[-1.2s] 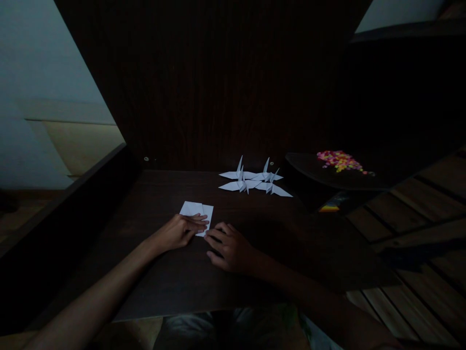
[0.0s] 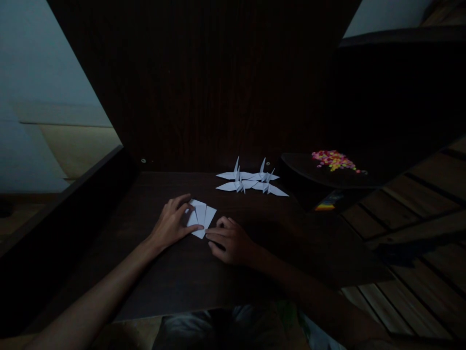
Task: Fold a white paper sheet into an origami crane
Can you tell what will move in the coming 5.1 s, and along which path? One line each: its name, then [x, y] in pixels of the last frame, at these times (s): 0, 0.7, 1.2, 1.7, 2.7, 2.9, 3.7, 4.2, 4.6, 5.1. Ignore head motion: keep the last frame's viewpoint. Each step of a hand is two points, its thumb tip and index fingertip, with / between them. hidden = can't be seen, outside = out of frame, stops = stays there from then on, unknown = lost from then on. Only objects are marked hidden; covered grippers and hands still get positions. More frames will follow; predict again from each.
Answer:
left hand: [201, 227]/[194, 211] [202, 233]/[205, 222] [202, 233]/[206, 219] [202, 231]/[205, 217] [203, 228]/[205, 219] [203, 229]/[206, 219] [202, 230]/[206, 219] [202, 231]/[206, 218] [203, 231]/[206, 218] [202, 229]/[197, 205]
right hand: [210, 245]/[205, 239] [210, 236]/[206, 230] [209, 233]/[206, 230] [208, 232]/[207, 222] [207, 227]/[203, 221] [208, 225]/[203, 221] [206, 235]/[203, 219] [206, 239]/[203, 219] [205, 240]/[203, 220] [212, 226]/[212, 204]

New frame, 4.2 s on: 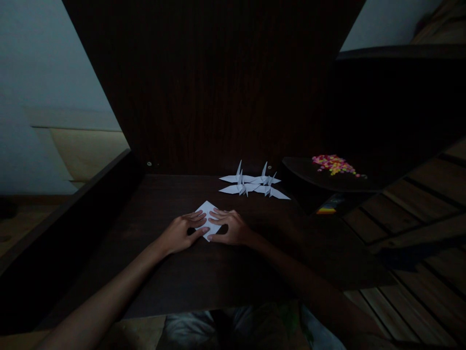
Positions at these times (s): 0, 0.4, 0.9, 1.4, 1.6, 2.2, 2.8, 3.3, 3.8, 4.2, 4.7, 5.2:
white folded paper sheet: [208, 220] [208, 220] [208, 221] [208, 220] [208, 220] [209, 229] [208, 234] [210, 239] [209, 233] stops
left hand: [206, 232]/[209, 220] [206, 233]/[209, 220] [206, 231]/[200, 208] [205, 227]/[202, 220] [204, 227]/[202, 218] [205, 229]/[201, 208] [205, 228]/[202, 218] [207, 229]/[205, 211] [208, 223]/[206, 224] [207, 222]/[210, 223] [206, 223]/[209, 212] [207, 226]/[209, 218]
right hand: [209, 241]/[206, 221] [209, 241]/[206, 222] [215, 228]/[215, 206] [211, 227]/[212, 217] [211, 227]/[211, 216] [217, 221]/[218, 213] [210, 231]/[212, 215] [212, 229]/[213, 212] [212, 225]/[215, 212] [213, 224]/[214, 218] stops

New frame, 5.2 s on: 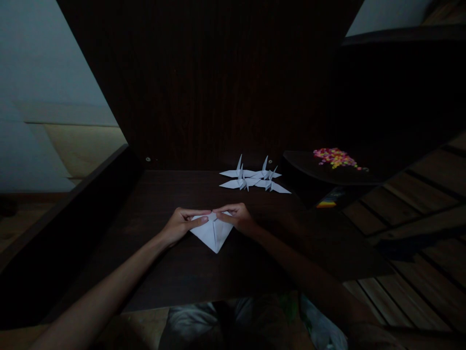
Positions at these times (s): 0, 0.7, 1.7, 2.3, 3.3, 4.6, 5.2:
white folded paper sheet: [213, 229] [210, 213] [207, 217] [207, 217] [210, 211] [213, 209] [212, 207]
left hand: [208, 220]/[210, 212] [207, 215]/[204, 214] [207, 214]/[208, 218] [201, 208]/[205, 217] [207, 212]/[207, 214] [207, 213]/[203, 222] [209, 216]/[201, 203]
right hand: [216, 217]/[213, 212] [215, 223]/[217, 209] [218, 212]/[225, 204] [218, 213]/[223, 203] [221, 209]/[225, 203] [220, 211]/[226, 203] [219, 211]/[223, 208]

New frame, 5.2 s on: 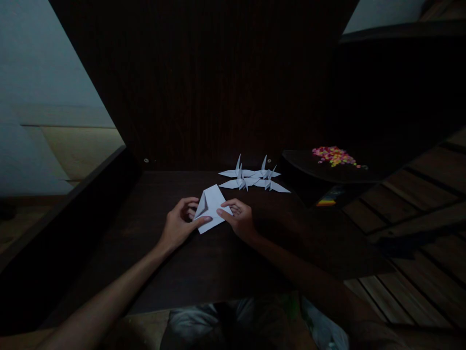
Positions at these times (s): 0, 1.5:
left hand: [209, 217]/[200, 204] [201, 211]/[197, 202]
right hand: [218, 212]/[223, 208] [219, 213]/[227, 191]

